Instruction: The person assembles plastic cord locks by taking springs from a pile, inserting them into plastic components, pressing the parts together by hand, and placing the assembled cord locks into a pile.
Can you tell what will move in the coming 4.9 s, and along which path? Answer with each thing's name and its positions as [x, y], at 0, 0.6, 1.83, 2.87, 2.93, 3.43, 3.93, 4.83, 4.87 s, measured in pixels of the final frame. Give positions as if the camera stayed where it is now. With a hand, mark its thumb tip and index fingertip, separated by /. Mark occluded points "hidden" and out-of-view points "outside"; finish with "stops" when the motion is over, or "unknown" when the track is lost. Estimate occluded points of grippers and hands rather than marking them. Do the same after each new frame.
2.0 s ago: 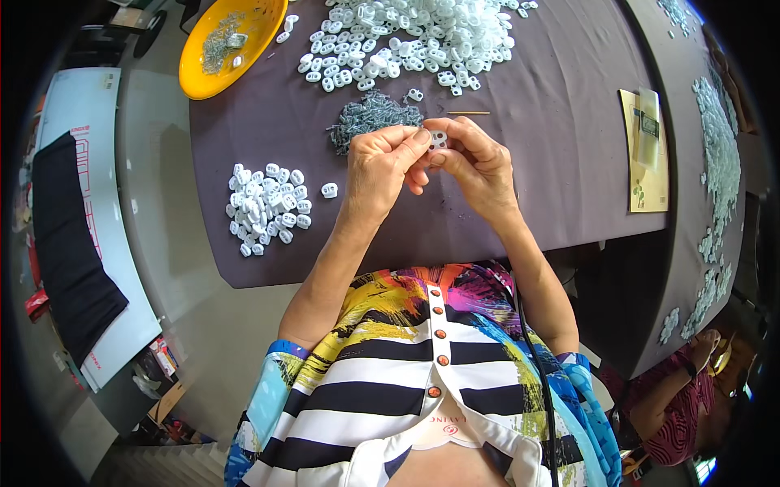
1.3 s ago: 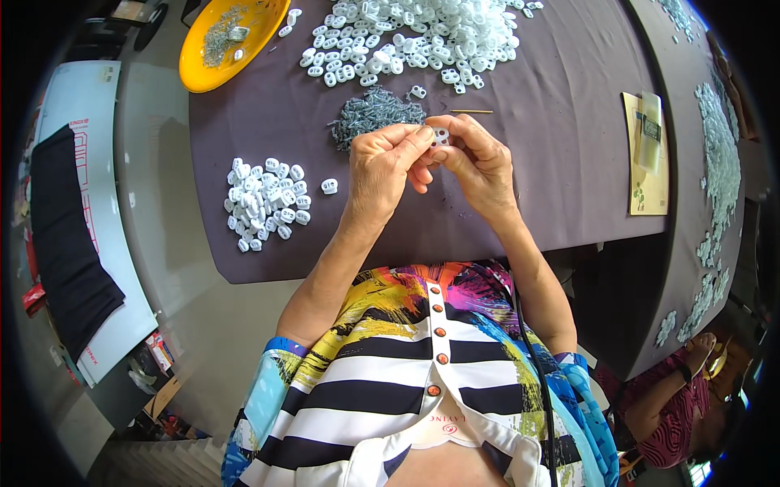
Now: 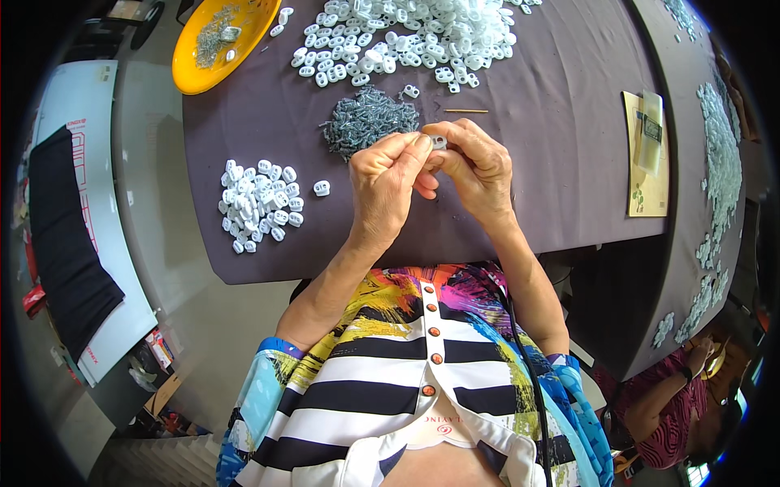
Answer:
white plastic cord lock insert: [411, 91] [411, 91] [411, 91] [412, 90] [413, 93] [422, 104] [422, 120] [421, 152] [422, 153]
left hand: [423, 136]/[436, 142] [413, 126]/[429, 134] [317, 187]/[313, 185] [409, 95]/[404, 87] [412, 94]/[406, 83] [421, 99]/[414, 100] [417, 137]/[429, 131] [418, 147]/[427, 147] [419, 148]/[426, 147]

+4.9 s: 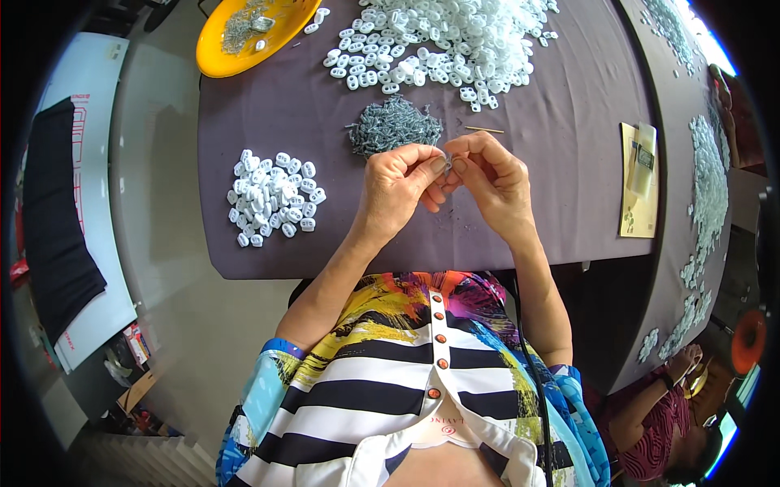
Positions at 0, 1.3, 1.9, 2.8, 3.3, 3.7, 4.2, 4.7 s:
white plastic cord lock insert: [446, 163] [428, 147] [435, 146] [442, 147] [443, 146] hidden hidden hidden
small metal spring: [450, 159] [433, 144] [441, 141] [447, 146] hidden hidden hidden hidden
white plastic cord lock shell: hidden hidden [466, 103] [453, 135] [451, 136] [445, 140] [446, 136] [447, 143]
left hand: [443, 158]/[448, 159] [429, 145]/[433, 147] [434, 142]/[438, 146] [443, 144]/[444, 146] [443, 144]/[445, 145] [443, 141]/[446, 143] stops
right hand: [460, 160]/[450, 151] [472, 113]/[471, 97] [474, 101]/[472, 91] [469, 132]/[460, 126] [461, 136]/[455, 128] [454, 139]/[449, 129] [448, 150]/[444, 124] [451, 154]/[446, 130]

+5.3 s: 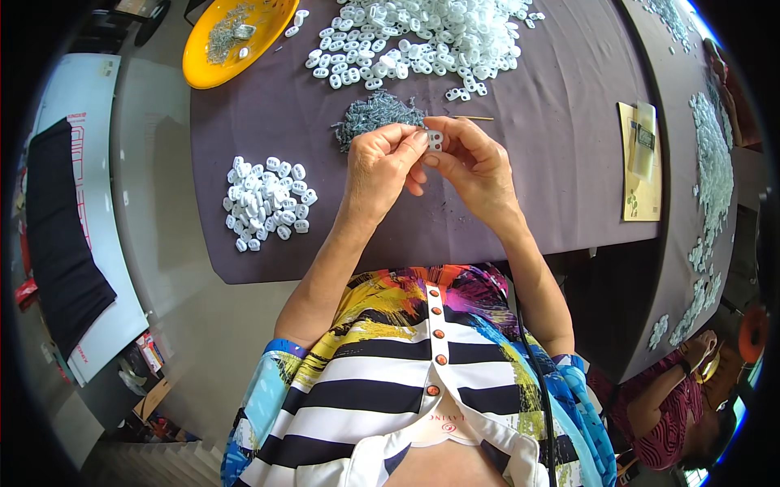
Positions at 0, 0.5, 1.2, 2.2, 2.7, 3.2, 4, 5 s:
white plastic cord lock shell: [434, 140] [435, 140] [434, 148] [434, 147] [412, 181] [331, 190] [341, 201] [341, 201]
left hand: [422, 130]/[435, 141] [423, 133]/[430, 147] [423, 142]/[431, 155] [422, 140]/[428, 164] [401, 173]/[399, 195] [326, 183]/[319, 196] [384, 105]/[382, 100] [450, 93]/[448, 89]
right hand: [429, 157]/[427, 123] [429, 155]/[429, 126] [430, 161]/[427, 134] [432, 156]/[428, 134] [418, 183]/[412, 164] [438, 118]/[430, 112] [452, 125]/[448, 117] [468, 127]/[462, 124]

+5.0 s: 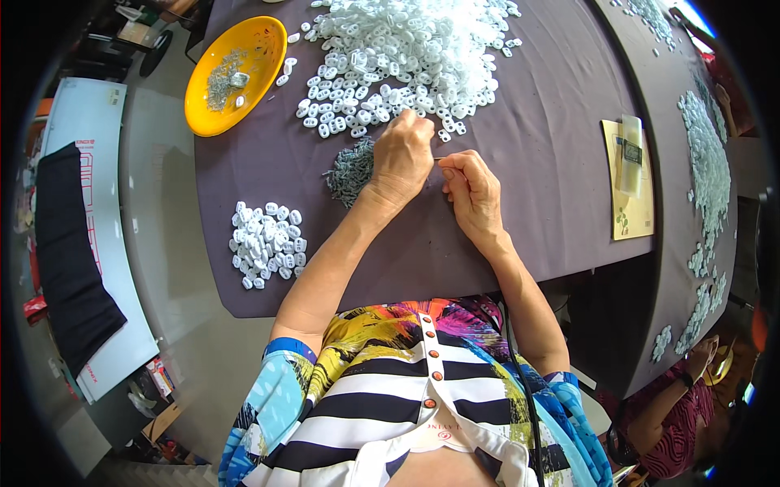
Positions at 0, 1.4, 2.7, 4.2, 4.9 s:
white plastic cord lock shell: hidden hidden [449, 133] [436, 183] [442, 173]
left hand: [433, 134]/[431, 130] [419, 179]/[421, 176] [404, 175]/[409, 176] [418, 181]/[424, 177] [420, 184]/[424, 177]
right hand: [450, 167]/[444, 165] [432, 184]/[430, 171] [455, 124]/[464, 121] [437, 186]/[431, 171] [454, 177]/[446, 162]

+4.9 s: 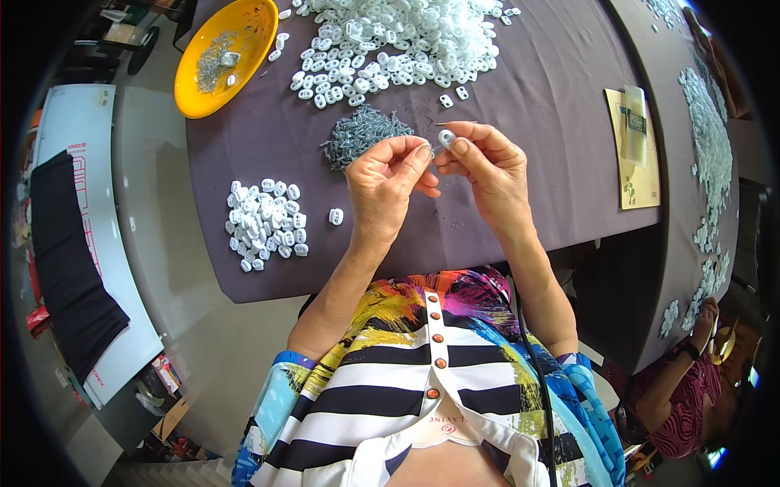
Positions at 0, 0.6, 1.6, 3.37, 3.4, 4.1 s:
white plastic cord lock shell: [446, 138] [442, 138] [438, 138] [424, 143] stops
right hand: [459, 141]/[449, 126] [452, 142]/[445, 128] [448, 143]/[441, 129] [428, 157]/[423, 132] [427, 157]/[423, 130] [431, 154]/[434, 120]

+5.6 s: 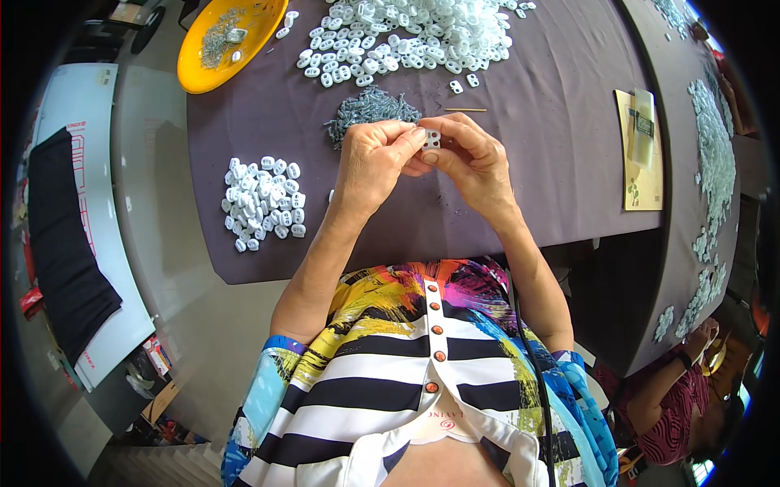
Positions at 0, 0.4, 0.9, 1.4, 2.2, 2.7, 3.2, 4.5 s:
white plastic cord lock shell: [431, 139] [432, 136] [436, 136] [435, 137] [431, 136] [334, 190] hidden hidden
left hand: [423, 129]/[431, 134] [422, 129]/[429, 129] [426, 129]/[434, 134] [424, 130]/[433, 133] [422, 133]/[433, 137] [325, 184]/[325, 191] [345, 191]/[338, 191] [453, 89]/[448, 83]
right hand: [425, 155]/[423, 125] [424, 151]/[424, 124] [431, 153]/[428, 125] [428, 151]/[427, 126] [433, 146]/[427, 126] [448, 140]/[442, 129] [426, 122]/[420, 115] [447, 134]/[441, 126]

